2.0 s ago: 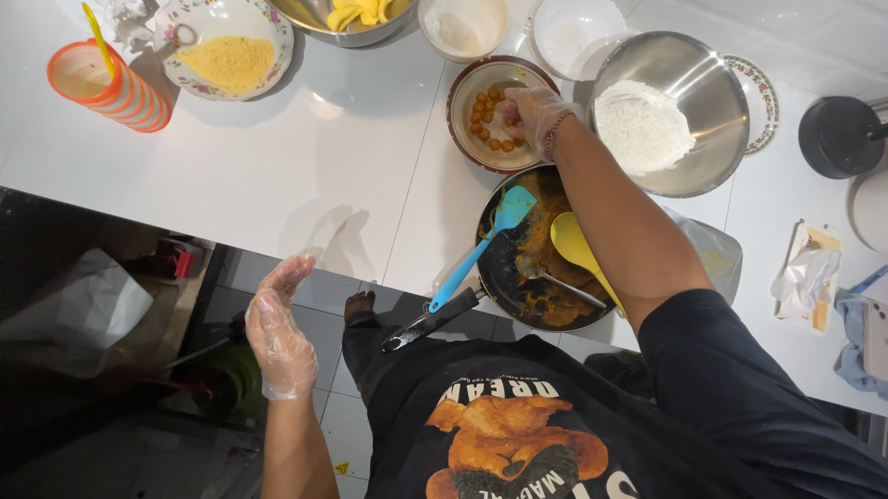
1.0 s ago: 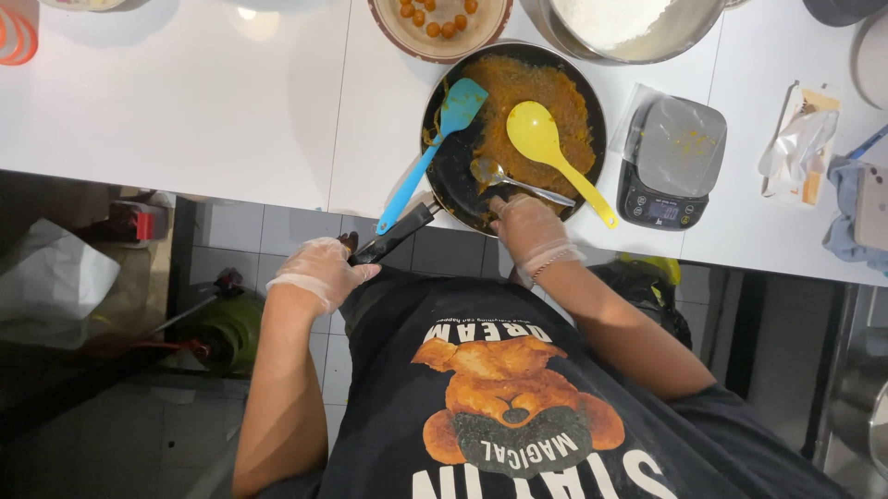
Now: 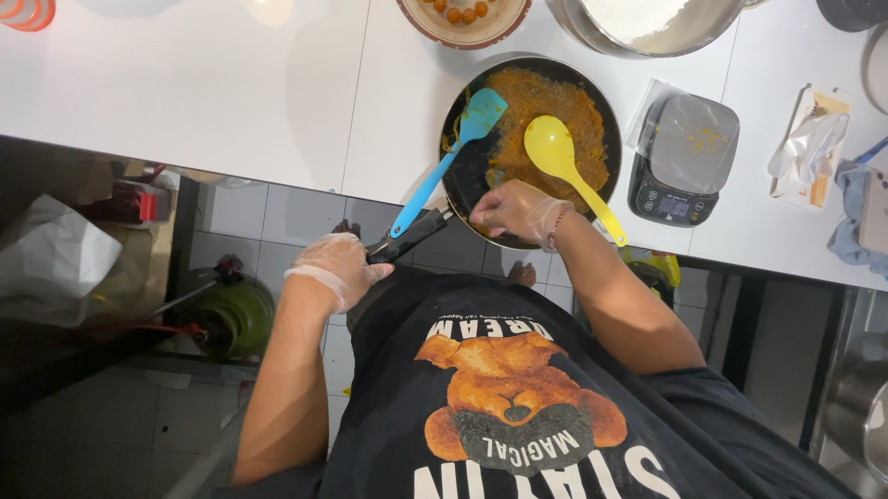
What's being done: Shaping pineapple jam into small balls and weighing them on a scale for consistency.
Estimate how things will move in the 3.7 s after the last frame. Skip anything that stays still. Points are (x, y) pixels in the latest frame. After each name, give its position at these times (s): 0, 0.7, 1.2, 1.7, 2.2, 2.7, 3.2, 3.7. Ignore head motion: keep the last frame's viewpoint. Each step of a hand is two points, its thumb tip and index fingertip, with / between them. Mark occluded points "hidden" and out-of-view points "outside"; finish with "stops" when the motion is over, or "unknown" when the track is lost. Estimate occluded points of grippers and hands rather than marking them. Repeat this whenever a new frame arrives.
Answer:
pineapple jam ball: hidden (714, 147) (711, 141) (711, 141) (699, 143) (704, 140) (771, 131) hidden
left hand: (389, 263)/(357, 272) (404, 263)/(365, 274) (355, 271)/(392, 265) (365, 221)/(335, 234) (367, 216)/(342, 228) (369, 215)/(342, 221) (441, 181)/(440, 167) (566, 111)/(639, 108)
right hand: (476, 218)/(473, 220) (718, 149)/(718, 132) (748, 144)/(747, 133) (739, 156)/(746, 136) (691, 157)/(702, 115) (702, 148)/(695, 139) (761, 149)/(765, 127) (592, 214)/(596, 157)

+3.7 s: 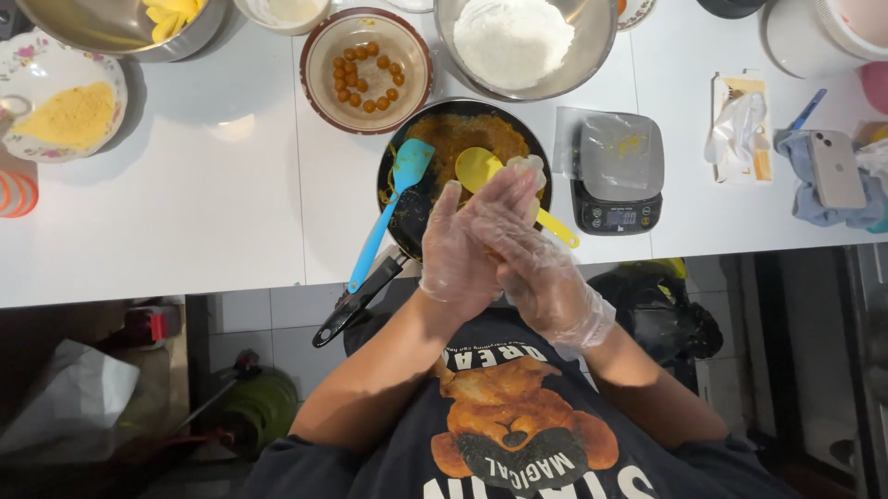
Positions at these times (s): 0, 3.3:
left hand: (451, 183)/(514, 164) (414, 190)/(482, 162)
right hand: (489, 272)/(481, 219) (524, 242)/(446, 174)

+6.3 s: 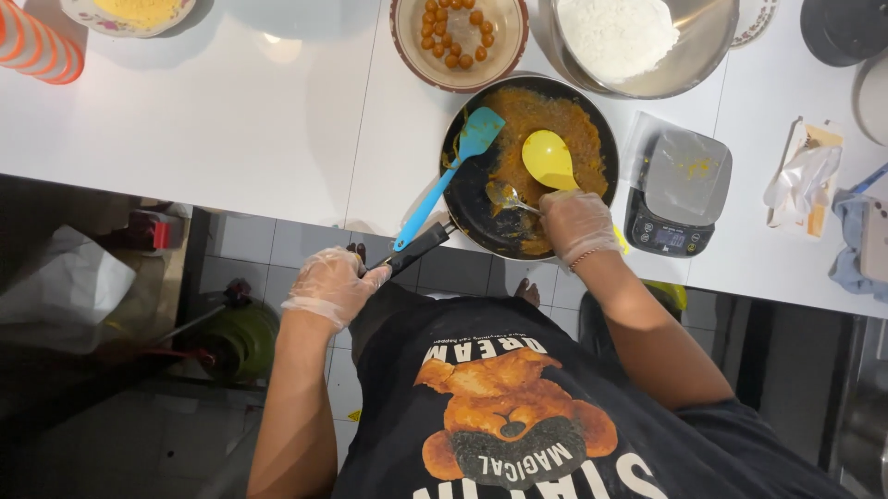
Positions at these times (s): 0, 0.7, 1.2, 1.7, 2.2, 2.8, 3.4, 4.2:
metal spoon: (527, 207) (558, 180) (552, 216) (552, 203) (541, 224) (546, 225) (546, 225) (616, 169)
pineapple jam lump: hidden (532, 166) (520, 167) (506, 168) (488, 170) (594, 174) (714, 180) (714, 180)
left hand: (383, 268)/(360, 274) (400, 252)/(376, 242) (543, 197)/(556, 177) (525, 193)/(544, 183) (482, 174)/(510, 164) (495, 190)/(517, 181) (390, 188)/(396, 179) (389, 195)/(392, 187)
right hand: (547, 218)/(554, 217) (575, 186)/(565, 185) (565, 228)/(552, 222) (572, 226)/(557, 221) (555, 219)/(564, 184) (598, 191)/(606, 178) (559, 219)/(570, 203) (600, 188)/(599, 181)

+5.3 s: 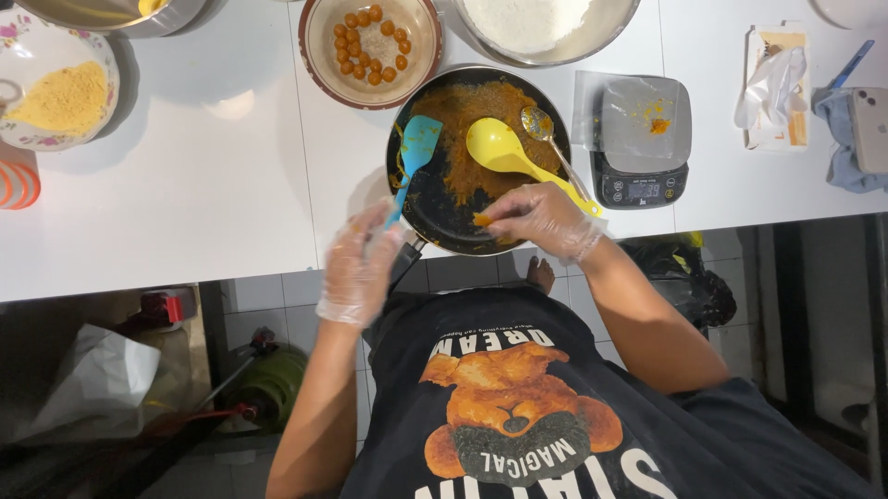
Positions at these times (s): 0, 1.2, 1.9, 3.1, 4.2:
pineapple jam lump: (659, 126) (659, 126) (659, 126) (653, 124) (707, 120)
left hand: (396, 230)/(388, 202) (482, 229)/(487, 220) (447, 212)/(451, 204) (453, 213)/(442, 199) (463, 193)/(478, 176)
right hand: (485, 231)/(483, 215) (547, 214)/(543, 198) (662, 123)/(658, 118) (655, 133)/(645, 106) (700, 123)/(691, 107)

